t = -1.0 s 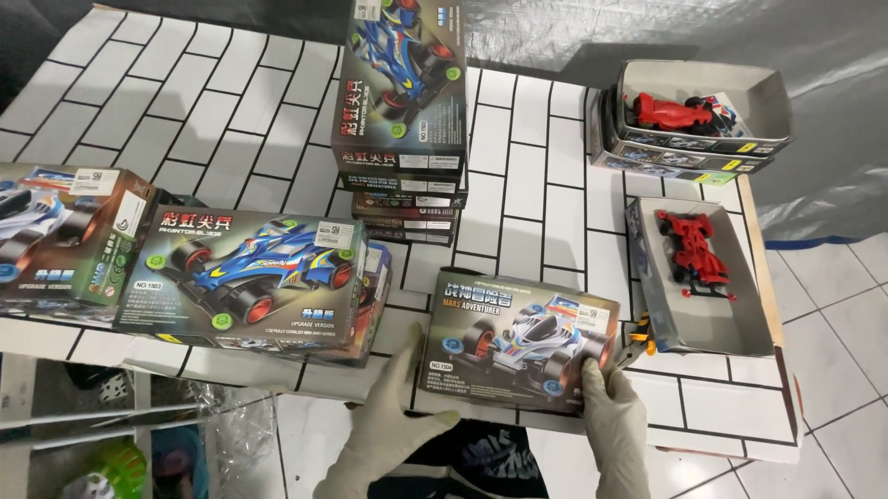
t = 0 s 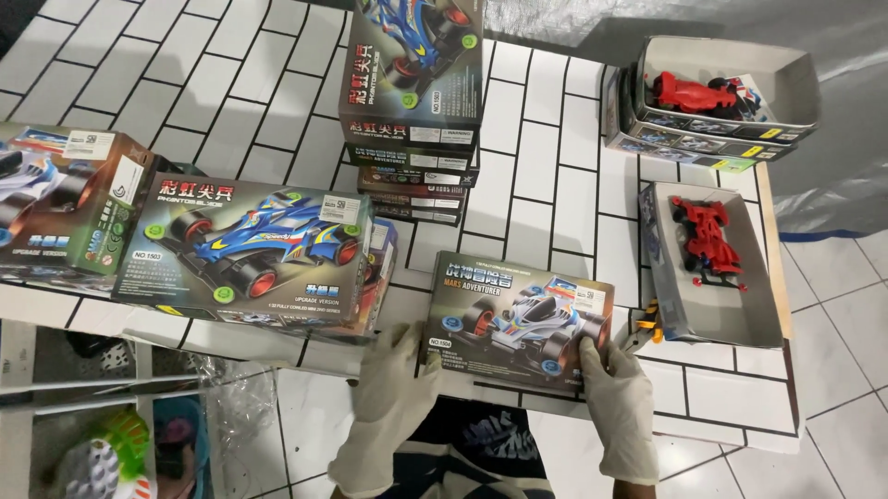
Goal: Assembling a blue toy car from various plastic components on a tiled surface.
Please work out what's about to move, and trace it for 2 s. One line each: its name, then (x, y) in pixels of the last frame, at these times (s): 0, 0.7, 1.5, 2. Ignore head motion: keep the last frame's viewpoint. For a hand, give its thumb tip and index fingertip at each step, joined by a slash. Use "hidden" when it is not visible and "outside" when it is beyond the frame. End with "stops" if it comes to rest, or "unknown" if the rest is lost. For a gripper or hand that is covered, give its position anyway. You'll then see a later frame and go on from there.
Mars Adventurer toy car box: (518, 324) (537, 344) (519, 345) (535, 321)
left hand: (429, 365)/(416, 335) (439, 298)/(434, 258) (443, 299)/(439, 274) (445, 352)/(451, 337)
right hand: (588, 341)/(592, 345) (611, 349)/(597, 350) (599, 349)/(584, 345) (621, 353)/(625, 338)

